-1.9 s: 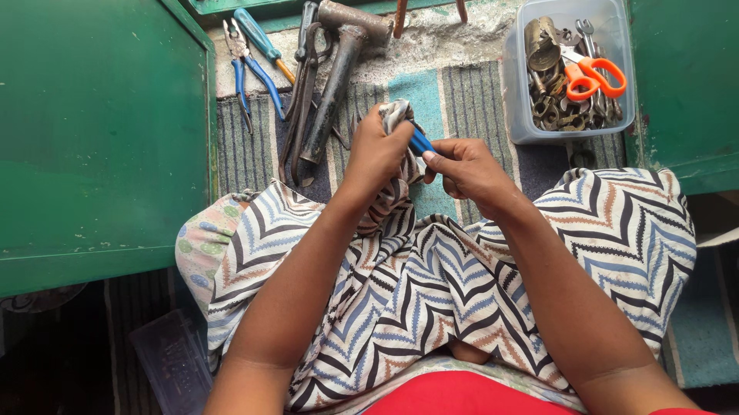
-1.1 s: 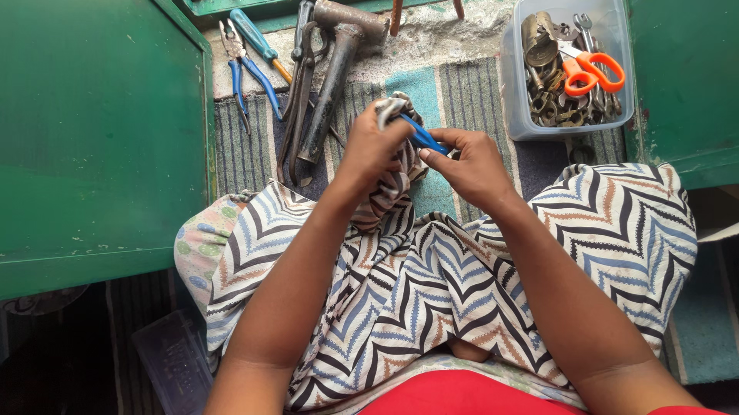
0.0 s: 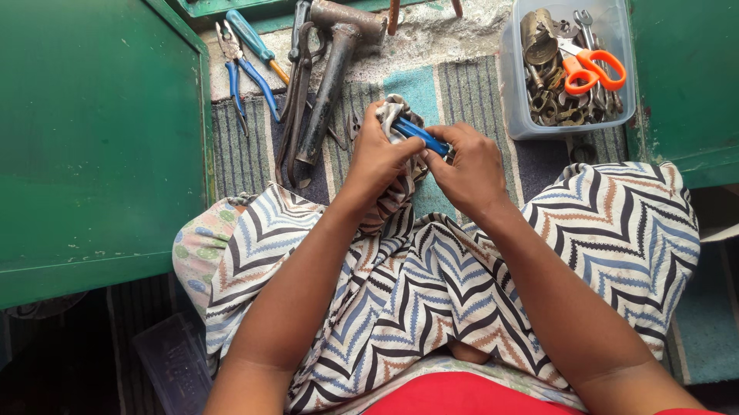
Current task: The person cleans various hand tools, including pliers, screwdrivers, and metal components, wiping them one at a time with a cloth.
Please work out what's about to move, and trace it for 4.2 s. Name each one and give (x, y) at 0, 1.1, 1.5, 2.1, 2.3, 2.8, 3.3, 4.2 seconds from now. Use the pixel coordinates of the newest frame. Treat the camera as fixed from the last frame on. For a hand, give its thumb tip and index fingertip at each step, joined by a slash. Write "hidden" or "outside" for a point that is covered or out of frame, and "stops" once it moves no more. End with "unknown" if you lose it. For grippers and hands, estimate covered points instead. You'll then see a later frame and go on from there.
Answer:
zigzag-patterned cloth: (398, 173) (393, 175) (389, 167) (395, 186) (392, 189) (386, 182) (404, 179) (383, 181)
left hand: (420, 145)/(399, 109) (392, 138)/(400, 124) (380, 102)/(399, 108) (417, 151)/(417, 131) (421, 154)/(419, 135) (394, 127)/(401, 120) (425, 143)/(428, 132) (391, 149)/(393, 134)
right hand: (424, 153)/(429, 134) (424, 159)/(424, 137) (428, 155)/(426, 137) (427, 163)/(429, 143) (422, 168)/(425, 146) (425, 166)/(425, 145) (428, 164)/(432, 149) (424, 169)/(423, 150)

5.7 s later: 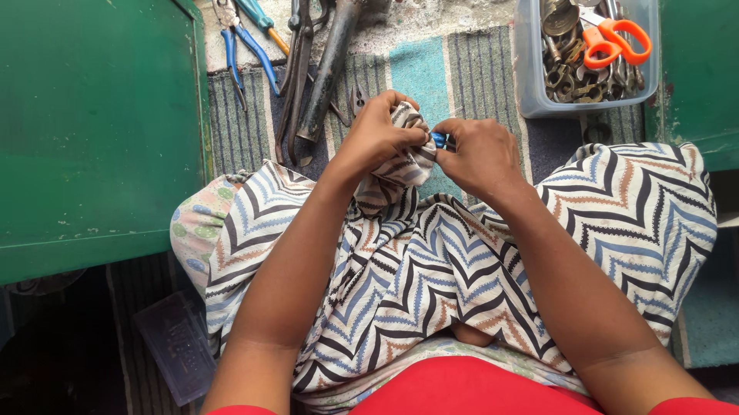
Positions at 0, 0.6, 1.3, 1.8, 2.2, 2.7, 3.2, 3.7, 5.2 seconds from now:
zigzag-patterned cloth: (398, 165) (396, 165) (385, 157) (379, 150) (397, 171) (384, 156) (352, 141) (404, 149) (372, 118)
small blue screwdriver: (445, 141) (442, 140) (444, 138) (444, 139) (441, 144) (426, 137) (426, 111) (402, 87) (498, 23)
left hand: (420, 140)/(411, 112) (415, 136)/(410, 106) (394, 127)/(396, 96) (371, 104)/(382, 77) (426, 128)/(421, 124) (393, 106)/(395, 105) (320, 72)/(326, 81) (384, 77)/(401, 87) (344, 50)/(346, 50)
right hand: (435, 152)/(436, 135) (434, 149)/(435, 138) (430, 155)/(436, 140) (434, 154)/(435, 139) (441, 149)/(431, 134) (421, 148)/(433, 136) (438, 119)/(445, 126) (436, 121)/(430, 145) (473, 59)/(471, 46)

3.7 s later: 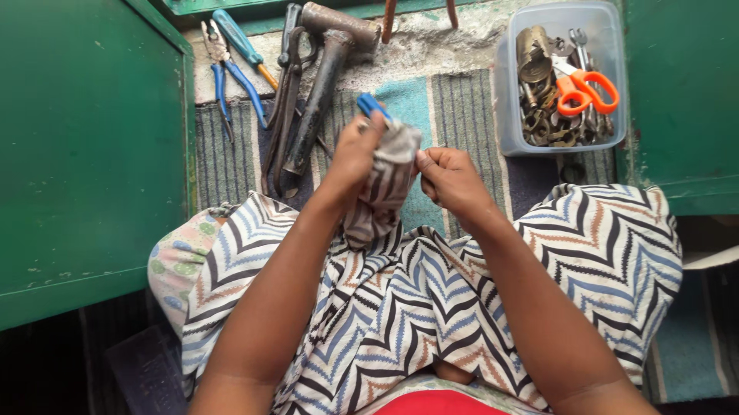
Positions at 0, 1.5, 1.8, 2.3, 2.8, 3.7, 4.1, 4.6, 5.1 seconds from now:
zigzag-patterned cloth: (387, 179) (356, 149) (316, 143) (340, 144) (348, 192) (225, 160) (220, 148) (290, 124) (348, 213)
small blue screwdriver: (386, 120) (475, 63) (447, 62) (416, 74) (413, 63) stops
blue-handled pliers: (226, 70) (226, 70) (226, 70) (226, 70) (226, 70) (207, 72) (220, 83) (337, 151) (383, 201)
left hand: (368, 112)/(384, 120) (330, 86)/(332, 85) (266, 68)/(277, 64) (322, 73)/(327, 71) (347, 129)/(340, 140) (183, 104)/(190, 110) (158, 81)/(166, 88) (196, 52)/(239, 47) (366, 116)/(368, 138)
right hand: (417, 153)/(412, 176) (452, 96)/(451, 84) (428, 93)/(430, 86) (410, 101)/(414, 91) (393, 87)/(401, 75) (256, 99)/(263, 96) (239, 95)/(248, 92) (384, 153)/(390, 154) (388, 208)/(396, 206)

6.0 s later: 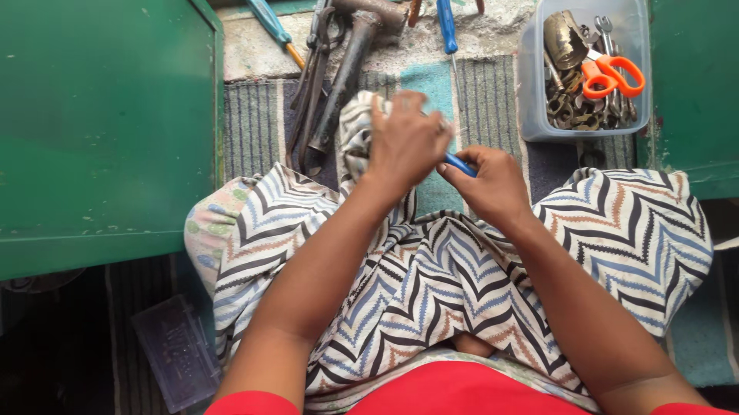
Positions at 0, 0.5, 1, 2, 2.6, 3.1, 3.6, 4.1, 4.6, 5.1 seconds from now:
zigzag-patterned cloth: (360, 144) (381, 157) (414, 110) (451, 164) (410, 173) (418, 154) (357, 117) (361, 141) (360, 190) (360, 190)
blue-handled pliers: (456, 163) (432, 151) (428, 159) (492, 101) (414, 133) (464, 125) (495, 71) (423, 13) outside outside
metal hammer: (350, 62) (350, 62) (350, 62) (350, 62) (350, 62) (350, 62) (350, 62) (348, 69) (357, 94) (326, 97)
long black iron pincers: (309, 88) (309, 88) (309, 88) (309, 88) (309, 88) (309, 88) (309, 88) (300, 105) (296, 129) (289, 144)
left hand: (455, 126)/(438, 125) (383, 80)/(389, 102) (415, 86)/(410, 87) (458, 139)/(449, 164) (419, 115)/(426, 136) (454, 110)/(455, 139) (371, 90)/(355, 84) (337, 113)/(319, 101) (347, 128)/(345, 133) (305, 24)/(308, 16)
right hand: (438, 168)/(447, 166) (431, 166)/(440, 158) (438, 143)/(430, 169) (513, 101)/(494, 127) (429, 155)/(425, 151) (473, 113)/(449, 124) (501, 75)/(494, 76) (408, 34)/(414, 27) outside outside

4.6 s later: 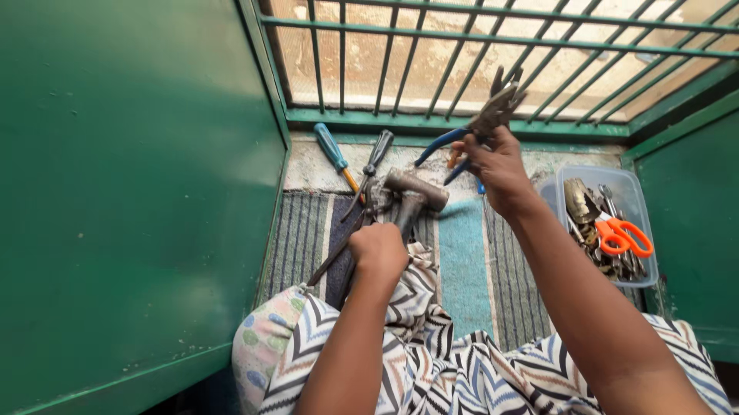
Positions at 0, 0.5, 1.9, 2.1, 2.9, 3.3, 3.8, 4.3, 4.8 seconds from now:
zigzag-patterned cloth: (412, 288) (412, 288) (412, 288) (412, 288) (412, 288) (420, 298) (432, 252) (401, 290) (447, 281)
blue-handled pliers: (473, 134) (422, 122) (422, 114) stops
long teal and yellow screwdriver: (351, 180) (351, 180) (351, 180) (332, 177) (364, 156) (478, 206) (467, 278) (472, 283) (469, 255)
metal hammer: (406, 214) (440, 237) stops
long black iron pincers: (352, 240) (367, 248) stops
left hand: (392, 241)/(389, 244) (385, 164)/(385, 156) (274, 158)/(270, 148) (272, 157)/(268, 148) (326, 149)/(327, 138) (432, 252)/(424, 244) (460, 241)/(463, 239) (430, 256)/(430, 257) (430, 220)/(462, 240)
right hand: (466, 136)/(469, 130) (418, 124)/(418, 120) (329, 191)/(339, 177) (328, 187)/(344, 185) (363, 150)/(362, 155) (488, 202)/(484, 207) (477, 285)/(466, 279) (481, 299)/(471, 282) (474, 275)/(468, 254)

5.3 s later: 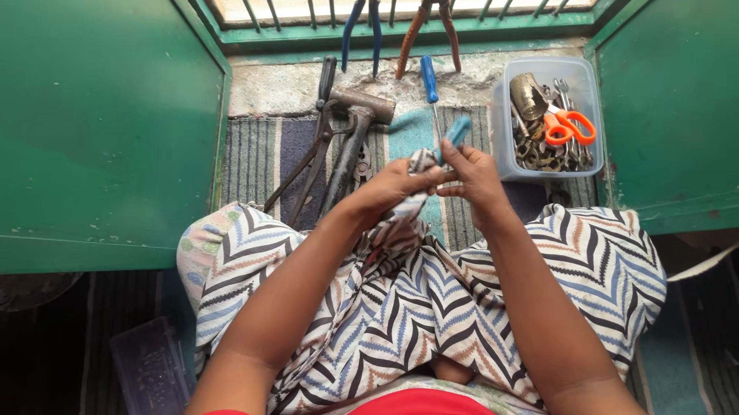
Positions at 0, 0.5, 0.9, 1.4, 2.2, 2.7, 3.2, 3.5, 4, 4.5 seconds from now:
zigzag-patterned cloth: (398, 219) (388, 233) (385, 208) (396, 214) (359, 176) (367, 166) (321, 159) (282, 189) (273, 190) (295, 181)
long teal and yellow screwdriver: (434, 161) (499, 160) (423, 185) (474, 151) (464, 88) (450, 128) (436, 94) (445, 121) stops
long black iron pincers: (309, 159) (309, 159) (309, 159) (309, 159) (309, 159) (309, 159) (309, 159) (309, 159) (309, 159) (306, 144)
left hand: (438, 172)/(432, 186) (437, 210)/(423, 220) (382, 131)/(406, 160) (424, 173)/(410, 202) (353, 124)/(348, 125) (366, 116)/(364, 109) (275, 96)/(273, 97) (238, 127)/(242, 135) (225, 126)/(230, 134) (254, 108)/(259, 112)
right hand: (450, 143)/(445, 149) (564, 117)/(546, 127) (478, 133)/(464, 136) (534, 115)/(520, 117) (455, 94)/(455, 91) (440, 138)/(452, 135) (413, 109)/(426, 102) (350, 124)/(357, 116) (330, 144)/(309, 128) (314, 132)/(307, 122)

